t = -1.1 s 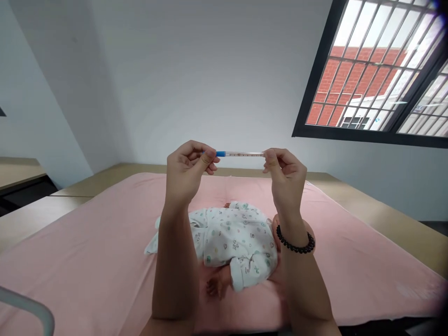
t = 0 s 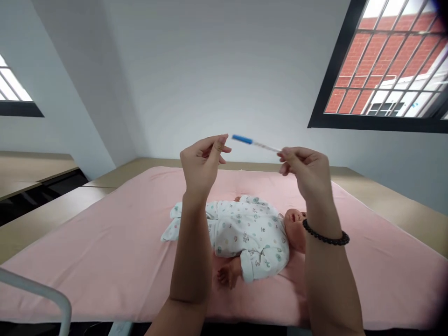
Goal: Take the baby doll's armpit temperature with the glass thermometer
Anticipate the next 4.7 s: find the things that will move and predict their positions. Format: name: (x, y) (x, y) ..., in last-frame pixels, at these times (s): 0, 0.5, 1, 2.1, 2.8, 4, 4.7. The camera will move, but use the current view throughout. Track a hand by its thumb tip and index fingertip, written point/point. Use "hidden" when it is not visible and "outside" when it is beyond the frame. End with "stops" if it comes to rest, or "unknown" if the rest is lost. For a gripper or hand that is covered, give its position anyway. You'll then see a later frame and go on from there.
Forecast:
glass thermometer with blue cap: (258, 145) (327, 146) hidden (336, 158) (320, 160) (289, 147) (272, 147)
left hand: (226, 133)/(228, 140) (200, 128)/(212, 137) (207, 129)/(219, 141) (221, 130)/(227, 143) (220, 133)/(229, 146) (230, 131)/(233, 147) (225, 131)/(228, 144)
right hand: (287, 146)/(286, 155) (300, 155)/(307, 154) unknown

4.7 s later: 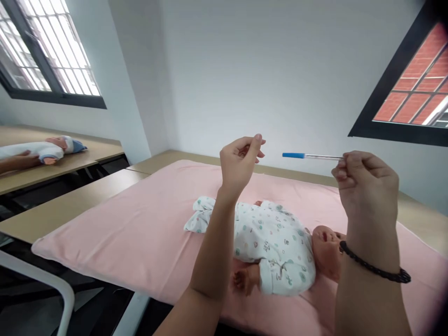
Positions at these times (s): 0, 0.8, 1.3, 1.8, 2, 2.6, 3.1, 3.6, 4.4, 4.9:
glass thermometer with blue cap: (314, 156) (307, 151) (310, 144) (309, 120) (312, 118) (312, 118) (311, 117) (292, 126) (285, 132) (292, 125)
left hand: (266, 134)/(266, 148) (280, 146)/(278, 142) (280, 142)/(280, 142) (274, 139)/(273, 117) (276, 141)/(273, 115) (272, 144)/(273, 115) (273, 144)/(272, 114) (264, 134)/(257, 125) (256, 132)/(250, 128) (248, 136)/(251, 123)
right hand: (346, 158)/(351, 159) (343, 150)/(341, 153) (348, 150)/(348, 149) (328, 168)/(347, 127) (324, 174)/(355, 123) (326, 173)/(357, 123) (324, 173)/(353, 124) (321, 175)/(331, 130) (316, 169)/(325, 137) (311, 174)/(336, 126)

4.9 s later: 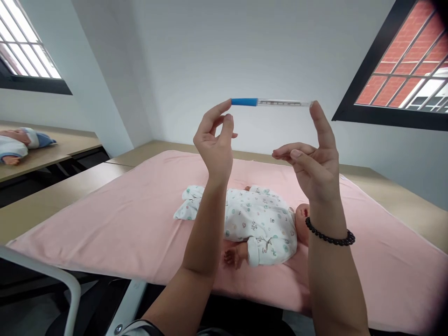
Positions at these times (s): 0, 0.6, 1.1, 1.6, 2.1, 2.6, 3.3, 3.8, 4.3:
glass thermometer with blue cap: (271, 103) (268, 113) (310, 159) hidden hidden hidden hidden hidden hidden
left hand: (229, 117)/(231, 103) (237, 112)/(235, 109) (275, 171)/(272, 170) (286, 214)/(285, 212) (281, 213)/(281, 213) (283, 208)/(285, 206) (284, 210)/(285, 205) (269, 207)/(268, 206) (263, 208)/(263, 207)
right hand: (290, 153)/(314, 104) (294, 138)/(300, 120) (329, 168)/(330, 167) (308, 203)/(308, 199) (286, 210)/(282, 213) (291, 212)/(283, 210) (289, 214)/(282, 204) (288, 212)/(281, 206) (267, 210)/(264, 210)

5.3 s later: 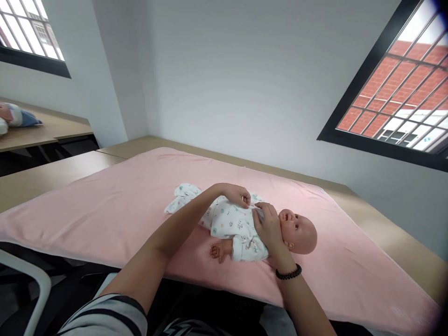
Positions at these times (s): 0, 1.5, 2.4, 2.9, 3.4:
left hand: (247, 210)/(247, 209) (233, 205)/(233, 204) (233, 209)/(233, 207) (230, 223)/(230, 226) (232, 240)/(230, 240)
right hand: (256, 211)/(254, 208) (241, 207)/(240, 207) (264, 219)/(261, 221) (280, 236)/(271, 237) (277, 254)/(271, 260)

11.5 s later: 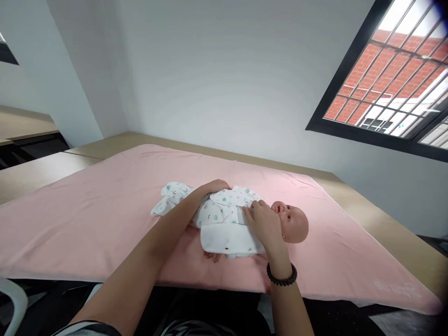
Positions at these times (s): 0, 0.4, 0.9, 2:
right hand: (247, 206)/(252, 214) (231, 257)/(236, 266) (226, 237)/(224, 209) (239, 225)/(251, 201)

